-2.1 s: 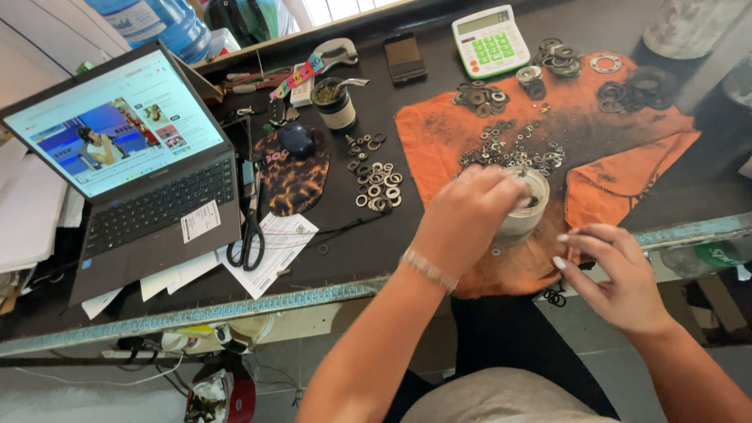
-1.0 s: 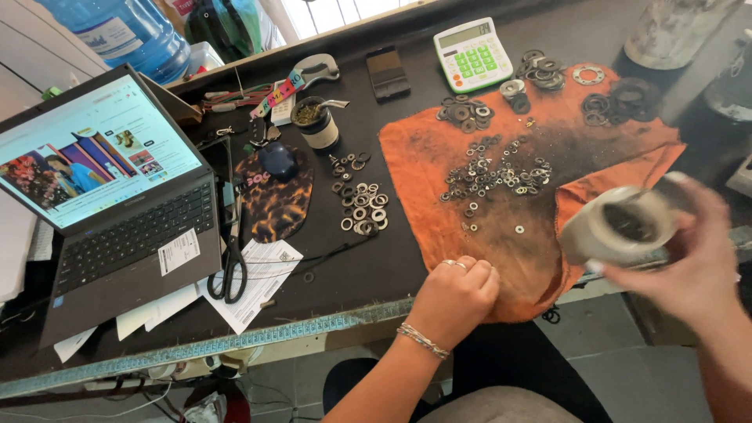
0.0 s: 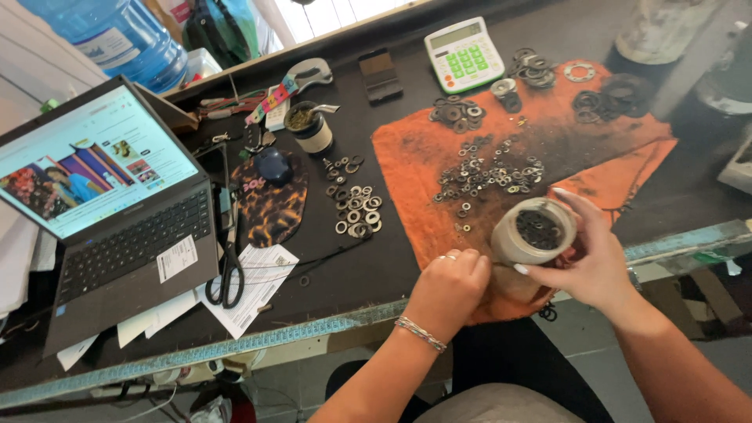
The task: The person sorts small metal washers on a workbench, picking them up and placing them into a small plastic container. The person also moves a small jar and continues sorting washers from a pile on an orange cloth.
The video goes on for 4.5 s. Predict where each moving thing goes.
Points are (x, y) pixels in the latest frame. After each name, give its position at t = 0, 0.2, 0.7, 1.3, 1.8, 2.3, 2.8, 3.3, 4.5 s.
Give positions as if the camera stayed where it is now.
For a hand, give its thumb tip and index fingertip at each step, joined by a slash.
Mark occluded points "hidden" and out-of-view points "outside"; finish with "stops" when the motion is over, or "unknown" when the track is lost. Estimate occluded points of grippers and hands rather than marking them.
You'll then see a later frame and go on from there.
small translucent plastic jar: (531, 241) (531, 230) (537, 228) (489, 242) (485, 236) stops
left hand: (472, 270)/(476, 275) (489, 240)/(501, 233) (533, 190)/(526, 185) (448, 171)/(446, 144) (443, 163)/(443, 154) (451, 183)/(445, 171) (448, 170)/(441, 170) (465, 195)/(472, 191) (449, 180)/(456, 176)
right hand: (524, 269)/(557, 194) (522, 264)/(557, 189) (519, 264)/(562, 181) (484, 292)/(496, 191) (471, 151)/(466, 134) (475, 180)/(471, 170) (481, 186)/(485, 181) (483, 178)/(467, 161) (485, 196)/(487, 192)

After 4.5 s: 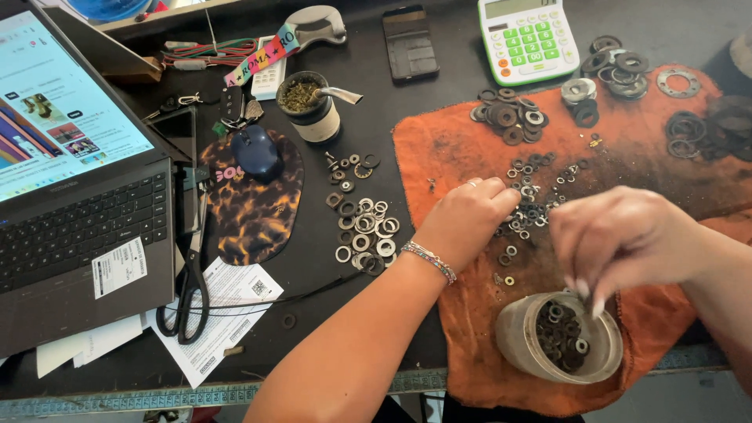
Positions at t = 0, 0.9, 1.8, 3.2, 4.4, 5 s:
left hand: (490, 210)/(502, 209) (582, 313)/(587, 305) (516, 243)/(523, 205) (591, 334)/(596, 316) (487, 235)/(493, 197) (505, 237)/(517, 213)
right hand: (592, 307)/(588, 292) (585, 251)/(557, 214) (561, 226)/(553, 212) (576, 189)/(573, 146) (519, 241)/(515, 204) (536, 220)/(531, 202)

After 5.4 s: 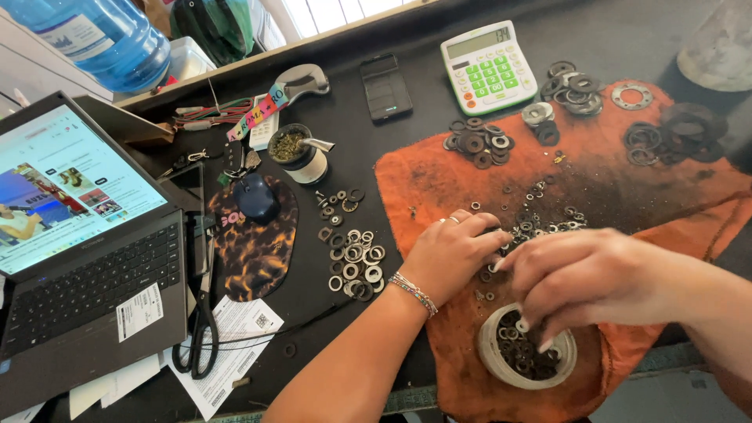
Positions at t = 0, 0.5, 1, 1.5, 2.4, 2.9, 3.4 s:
left hand: (502, 258)/(504, 241) (480, 254)/(489, 242) (482, 248)/(482, 238) (486, 260)/(486, 227) (463, 232)/(467, 232) (452, 239)/(467, 236) (476, 233)/(479, 228)
right hand: (539, 343)/(531, 324) (557, 294)/(548, 265) (554, 253)/(540, 215) (525, 269)/(510, 203) (518, 234)/(504, 222) (550, 339)/(532, 351) (572, 339)/(547, 351)

